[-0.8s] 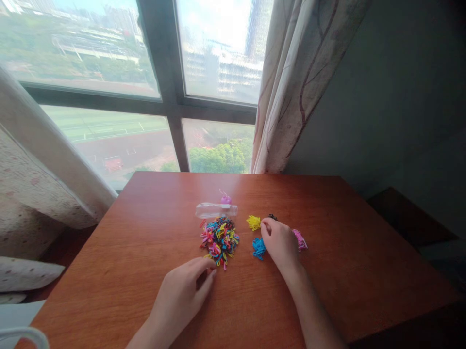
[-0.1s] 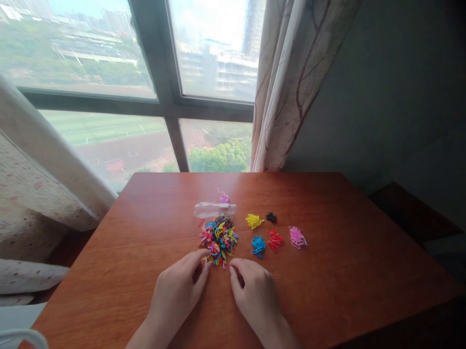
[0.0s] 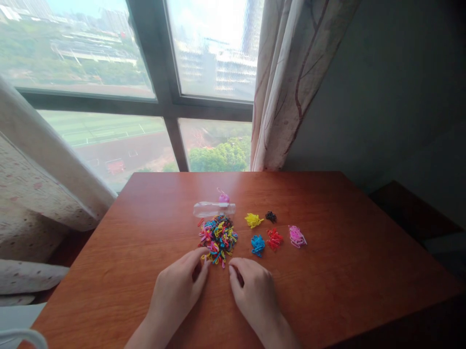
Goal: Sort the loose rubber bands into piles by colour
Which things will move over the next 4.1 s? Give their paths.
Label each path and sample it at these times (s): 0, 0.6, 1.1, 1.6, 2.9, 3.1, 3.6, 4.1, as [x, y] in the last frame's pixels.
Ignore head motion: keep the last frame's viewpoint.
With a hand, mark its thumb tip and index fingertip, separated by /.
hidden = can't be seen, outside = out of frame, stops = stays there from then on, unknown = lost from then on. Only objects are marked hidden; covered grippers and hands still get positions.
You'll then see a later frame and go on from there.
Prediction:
blue rubber band: hidden [224, 260] [224, 261] [226, 262] [255, 241] hidden hidden hidden
left hand: [205, 263]/[209, 254] [214, 267]/[217, 262] [215, 264]/[217, 268] [217, 267]/[222, 267] [251, 243]/[252, 246] [247, 241]/[250, 242] [209, 258]/[215, 257] [200, 273]/[205, 272]
right hand: [236, 268]/[229, 273] [235, 269]/[228, 271] [236, 268]/[228, 271] [236, 266]/[229, 265] [237, 275]/[231, 279] [237, 274]/[231, 280] [246, 268]/[239, 260] [252, 266]/[246, 251]

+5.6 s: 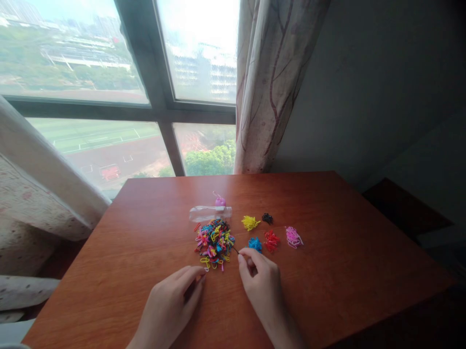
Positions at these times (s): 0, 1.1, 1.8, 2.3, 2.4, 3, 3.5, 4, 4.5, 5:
yellow rubber band: hidden hidden hidden hidden hidden [211, 268] [211, 268] [211, 268] [219, 268] [221, 270]
left hand: [200, 279]/[207, 277] [200, 279]/[206, 276] [199, 271]/[203, 264] [201, 271]/[205, 264] [202, 271]/[206, 261] [202, 268]/[205, 269] [203, 268]/[208, 264] [202, 271]/[208, 267] [208, 272]/[212, 274] [210, 272]/[213, 275]
right hand: [244, 255]/[239, 258] [261, 240]/[255, 239] [240, 270]/[231, 273] [239, 270]/[231, 273] [239, 270]/[231, 273] [239, 271]/[231, 274] [239, 271]/[231, 274] [240, 271]/[232, 275] [230, 275]/[224, 267] [228, 272]/[220, 271]

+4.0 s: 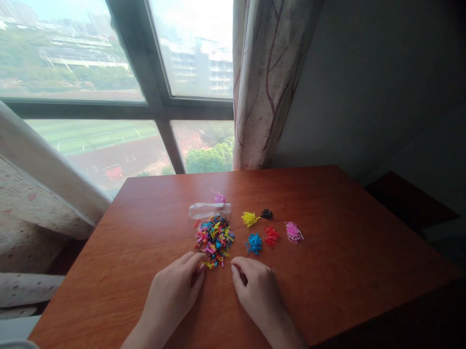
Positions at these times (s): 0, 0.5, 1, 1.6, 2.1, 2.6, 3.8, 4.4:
yellow rubber band: [210, 266] [218, 264] [220, 266] [219, 244] [248, 220] hidden hidden hidden
left hand: [201, 267]/[207, 263] [207, 268]/[211, 270] [209, 269]/[213, 271] [214, 244]/[216, 244] [245, 222]/[247, 221] [223, 233]/[224, 233] [204, 268]/[210, 272] [201, 269]/[206, 271]
right hand: [239, 266]/[231, 271] [230, 271]/[224, 263] [227, 268]/[220, 267] [230, 267]/[224, 263] [231, 268]/[223, 264] [236, 263]/[228, 262] [224, 266]/[218, 267] [231, 263]/[226, 266]

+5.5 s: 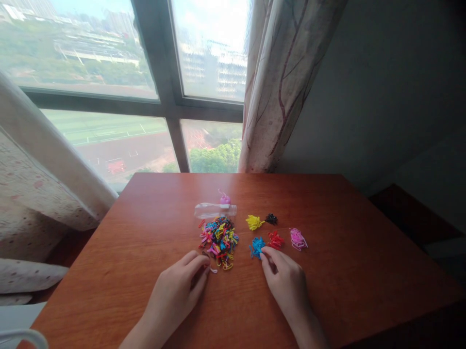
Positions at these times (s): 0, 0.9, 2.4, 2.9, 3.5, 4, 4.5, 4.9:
pale pink rubber band: [213, 270] [213, 270] [298, 244] [299, 242] hidden hidden hidden hidden
black rubber band: hidden hidden [221, 275] [221, 275] [220, 275] [226, 254] [273, 213] [274, 218]
left hand: [204, 268]/[209, 272] [206, 269]/[208, 273] [211, 278]/[217, 279] [214, 284]/[217, 280] [212, 277]/[217, 280] [222, 255]/[226, 258] [269, 217]/[267, 219] [271, 224]/[271, 215]
right hand: [265, 255]/[260, 255] [238, 268]/[231, 270] [299, 248]/[299, 248] [303, 244]/[302, 244] [245, 267]/[239, 271] [240, 271]/[236, 280] stops

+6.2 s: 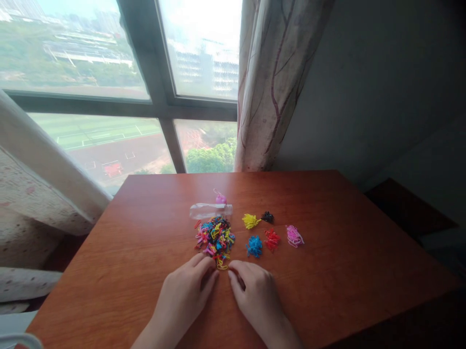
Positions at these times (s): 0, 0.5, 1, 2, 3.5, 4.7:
yellow rubber band: [223, 268] [224, 267] [224, 268] [257, 220] hidden hidden
pink rubber band: hidden hidden hidden hidden [224, 264] [266, 247]
left hand: [212, 270]/[213, 275] [213, 270]/[220, 268] [214, 272]/[222, 272] [252, 223]/[251, 225] [208, 271]/[215, 274] [207, 272]/[212, 274]
right hand: [235, 272]/[228, 272] [234, 273]/[227, 271] [233, 272]/[226, 274] [234, 273]/[225, 272] [231, 266]/[226, 270] [272, 253]/[268, 255]

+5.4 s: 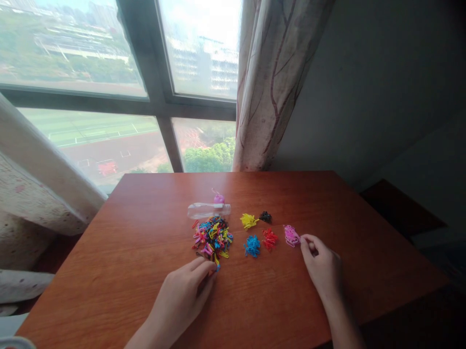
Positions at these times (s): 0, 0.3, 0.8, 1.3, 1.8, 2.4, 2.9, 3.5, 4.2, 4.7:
blue rubber band: [217, 269] [219, 269] [242, 261] [242, 258] [242, 256] [246, 251] hidden hidden hidden hidden
red rubber band: hidden hidden hidden hidden hidden [215, 268] [215, 268] [215, 268] [219, 269] [251, 253]
left hand: [210, 274]/[216, 277] [212, 274]/[218, 278] [236, 260]/[235, 265] [243, 255]/[246, 256] [209, 264]/[214, 267] [198, 273]/[204, 277] [203, 273]/[208, 277] stops
right hand: [304, 240]/[302, 240] [305, 240]/[302, 240] [270, 256]/[264, 256] [268, 257]/[262, 259] [259, 264]/[251, 262] [245, 270]/[241, 255] [231, 269]/[225, 262] [230, 268]/[225, 274] [227, 272]/[222, 277] [256, 256]/[253, 261]

